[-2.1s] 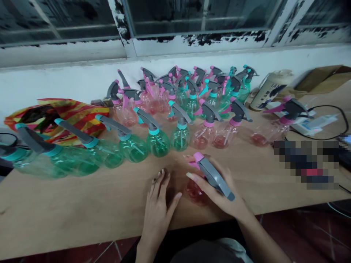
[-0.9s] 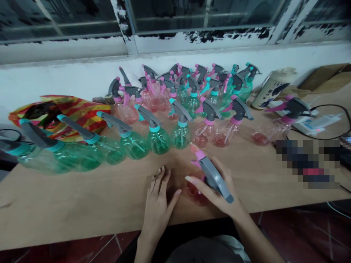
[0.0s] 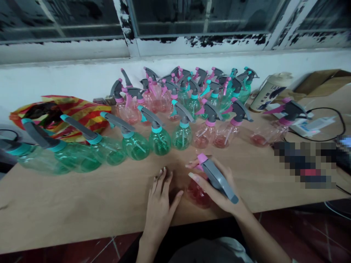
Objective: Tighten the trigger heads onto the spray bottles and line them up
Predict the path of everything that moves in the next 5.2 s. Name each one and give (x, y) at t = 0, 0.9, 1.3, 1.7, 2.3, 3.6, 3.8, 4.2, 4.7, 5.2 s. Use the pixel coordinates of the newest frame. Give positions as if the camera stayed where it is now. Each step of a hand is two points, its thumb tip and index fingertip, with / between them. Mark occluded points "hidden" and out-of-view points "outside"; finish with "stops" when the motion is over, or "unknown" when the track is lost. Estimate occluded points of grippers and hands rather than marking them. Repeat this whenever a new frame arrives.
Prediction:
pink spray bottle with grey trigger: (207, 184) (205, 186) (205, 187) (206, 186) (207, 186) (207, 190) (208, 190) (219, 186) (218, 183) (237, 186)
right hand: (193, 177)/(191, 168) (192, 181)/(191, 162) (192, 181)/(191, 161) (192, 176)/(191, 172) (191, 182)/(192, 159) (190, 181)/(189, 175) (191, 183)/(189, 165) (203, 178)/(203, 158) (203, 174)/(202, 161) (223, 168)/(222, 171)

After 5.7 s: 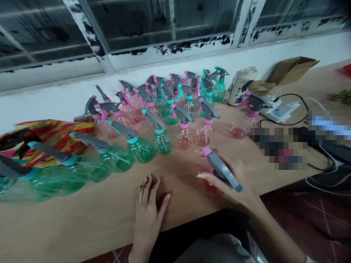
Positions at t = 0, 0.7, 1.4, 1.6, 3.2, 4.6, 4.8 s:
pink spray bottle with grey trigger: (216, 175) (219, 173) (231, 127) (227, 123) stops
pink spray bottle with grey trigger: (247, 118) (247, 118) (247, 118) (247, 118) (264, 143) (173, 191) (174, 192)
left hand: (165, 194)/(159, 178) (206, 194)/(197, 170) (210, 186)/(207, 168) (209, 187)/(207, 168) (210, 185)/(211, 171) (173, 211)/(161, 186) (172, 212)/(159, 183)
right hand: (199, 173)/(201, 163) (210, 189)/(211, 157) (231, 130)/(234, 127) (227, 124)/(230, 121) (272, 129)/(270, 130) (145, 191)/(140, 177) (147, 187)/(142, 179)

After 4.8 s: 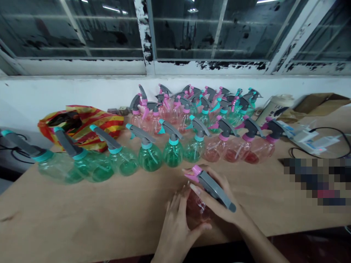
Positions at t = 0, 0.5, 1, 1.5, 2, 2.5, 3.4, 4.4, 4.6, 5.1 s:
pink spray bottle with grey trigger: (204, 200) (203, 197) (205, 195) (205, 198) (205, 200) (206, 201) (205, 199) (202, 201) (201, 194) (201, 194)
left hand: (203, 222)/(190, 187) (192, 225)/(176, 180) (192, 222)/(182, 181) (192, 226)/(181, 184) (189, 227)/(180, 185) (190, 229)/(181, 187) (193, 228)/(180, 187) (202, 231)/(187, 184) (200, 229)/(185, 181) (202, 232)/(188, 184)
right hand: (194, 188)/(191, 178) (194, 189)/(191, 174) (195, 190)/(189, 174) (195, 190)/(191, 176) (195, 191)/(192, 178) (196, 189)/(195, 186) (196, 196)/(192, 175) (194, 188)/(191, 184) (193, 191)/(189, 172) (193, 190)/(186, 170)

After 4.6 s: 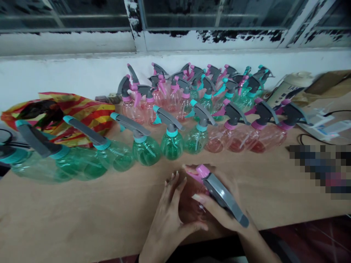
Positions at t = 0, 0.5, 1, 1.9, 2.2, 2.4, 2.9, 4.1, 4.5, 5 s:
pink spray bottle with grey trigger: (207, 200) (207, 201) (208, 199) (207, 199) (207, 200) (207, 200) (207, 199) (227, 195) (223, 191) (224, 191)
right hand: (196, 193)/(191, 172) (196, 192)/(188, 169) (193, 195)/(187, 170) (193, 194)/(190, 166) (193, 195)/(191, 166) (194, 193)/(191, 167) (195, 189)/(185, 174) (211, 184)/(205, 166) (208, 180)/(202, 165) (205, 181)/(205, 178)

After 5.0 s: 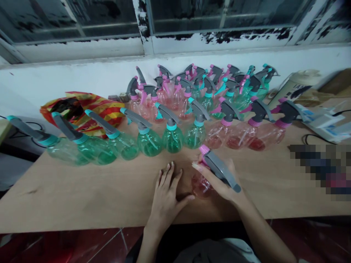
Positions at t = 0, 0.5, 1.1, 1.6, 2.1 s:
pink spray bottle with grey trigger: (211, 176) (208, 177) (206, 174) stops
right hand: (195, 167)/(196, 165) (195, 170)/(193, 151) (191, 167)/(190, 153) (188, 169)/(188, 161) (192, 189)/(204, 148)

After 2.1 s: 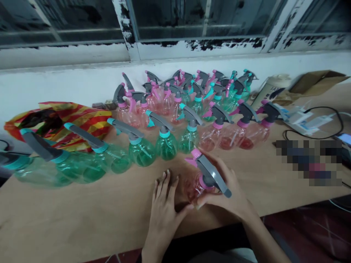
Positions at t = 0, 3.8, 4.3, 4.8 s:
pink spray bottle with grey trigger: (203, 183) hidden (282, 128) (282, 128)
green spray bottle with grey trigger: (33, 168) (32, 174) (28, 228) (185, 190)
left hand: (187, 202)/(178, 176) (54, 164)/(34, 164) (47, 216)/(36, 221) (200, 190)/(175, 178)
right hand: (192, 199)/(200, 154) (220, 185)/(219, 181) (246, 189)/(241, 184) (246, 190)/(246, 172)

